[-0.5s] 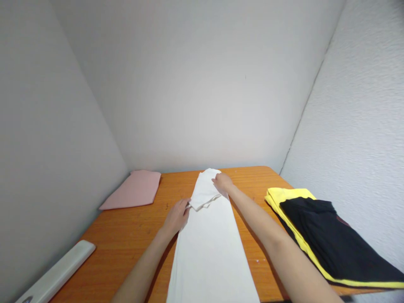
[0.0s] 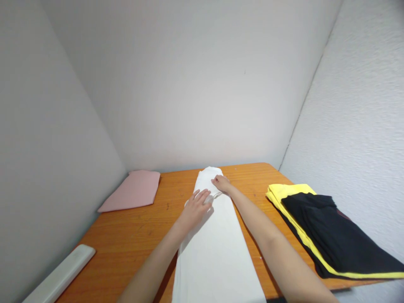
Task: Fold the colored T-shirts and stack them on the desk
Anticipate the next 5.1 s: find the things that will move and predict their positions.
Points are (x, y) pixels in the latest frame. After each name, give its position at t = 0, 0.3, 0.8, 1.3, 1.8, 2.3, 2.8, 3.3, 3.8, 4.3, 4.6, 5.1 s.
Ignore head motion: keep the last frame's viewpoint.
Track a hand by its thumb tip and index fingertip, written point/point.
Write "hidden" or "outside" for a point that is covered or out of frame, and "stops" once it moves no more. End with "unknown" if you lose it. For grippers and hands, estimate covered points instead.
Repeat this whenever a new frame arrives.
left hand: (205, 208)/(211, 206) (208, 207)/(212, 207) (203, 205)/(210, 206) (199, 210)/(198, 203) (197, 206)/(199, 206) (194, 207)/(201, 202) (188, 209)/(202, 202) (186, 211)/(201, 202) (186, 215)/(200, 202) (201, 203)/(204, 197) (213, 212)/(213, 200) (212, 221)/(215, 206)
right hand: (212, 181)/(215, 183) (217, 180)/(219, 182) (218, 181)/(219, 182) (218, 189)/(221, 187) (218, 187)/(219, 187) (213, 177)/(213, 174) (199, 193)/(203, 182) (204, 189)/(213, 178) (205, 188)/(212, 177) (202, 254)/(193, 223) (205, 296)/(193, 250) outside

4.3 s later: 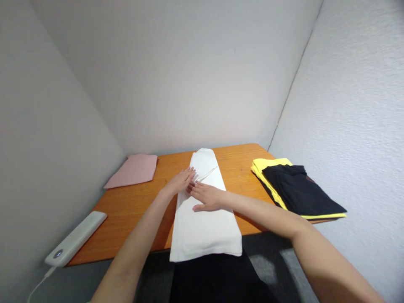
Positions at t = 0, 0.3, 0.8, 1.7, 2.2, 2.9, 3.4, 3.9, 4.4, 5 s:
white T-shirt: (205, 200) (205, 200) (205, 200) (205, 200) (204, 203) (209, 223) (207, 200) (202, 216) stops
left hand: (194, 175)/(196, 171) (204, 183)/(205, 175) (203, 189)/(205, 178) (173, 249)/(187, 233) (176, 251)/(182, 242) (171, 202)/(172, 204) (191, 192)/(188, 183) (201, 208)/(199, 195) (204, 217)/(198, 201) (203, 217)/(197, 201)
right hand: (193, 211)/(187, 190) (195, 235)/(186, 208) (215, 297)/(194, 252) (242, 234)/(228, 226) (240, 243)/(229, 234) (247, 199)/(244, 205) (223, 184)/(223, 181) (205, 209)/(208, 191) (206, 200)/(207, 190) (185, 189)/(186, 179)

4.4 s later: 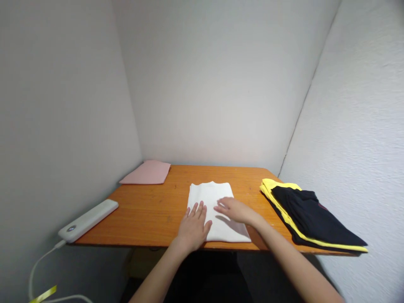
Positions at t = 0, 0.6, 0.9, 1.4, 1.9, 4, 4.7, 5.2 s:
white T-shirt: (213, 211) (213, 211) (213, 211) (216, 226) (226, 229) hidden hidden (312, 211)
pink T-shirt: (148, 173) (148, 173) (148, 173) (148, 173) (148, 173) (148, 172) (188, 201) (198, 212)
left hand: (210, 221)/(206, 207) (210, 221)/(205, 207) (208, 222)/(204, 209) (208, 203)/(198, 202) (207, 196)/(201, 194) (172, 183)/(168, 179) (211, 212)/(204, 221) (204, 204)/(206, 216)
right hand: (214, 206)/(215, 199) (194, 195)/(195, 187) (202, 188)/(202, 181) (235, 226)/(248, 220) (247, 227)/(250, 223) unknown

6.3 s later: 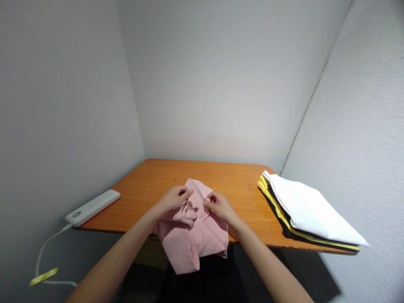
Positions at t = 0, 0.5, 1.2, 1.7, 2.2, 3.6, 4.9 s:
pink T-shirt: (193, 226) (194, 222) (199, 227) (201, 224) (204, 211) (199, 202) (199, 202)
left hand: (196, 192)/(188, 204) (180, 194)/(179, 193) (147, 185)/(147, 186) (159, 188)/(157, 189) (148, 159)/(146, 160) (179, 177)/(176, 172) (174, 194)/(170, 185)
right hand: (204, 203)/(207, 203) (220, 184)/(223, 188) (252, 183)/(252, 180) (244, 193)/(245, 192) (262, 163)/(266, 164) (222, 177)/(228, 172) (252, 197)/(251, 198)

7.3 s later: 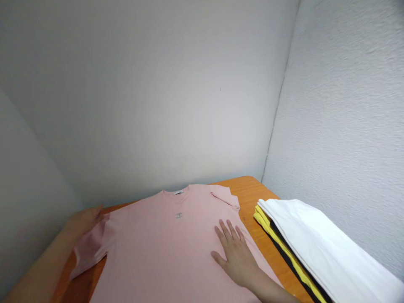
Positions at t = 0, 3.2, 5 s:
pink T-shirt: (177, 265) outside outside
left hand: (102, 215)/(102, 214) outside outside

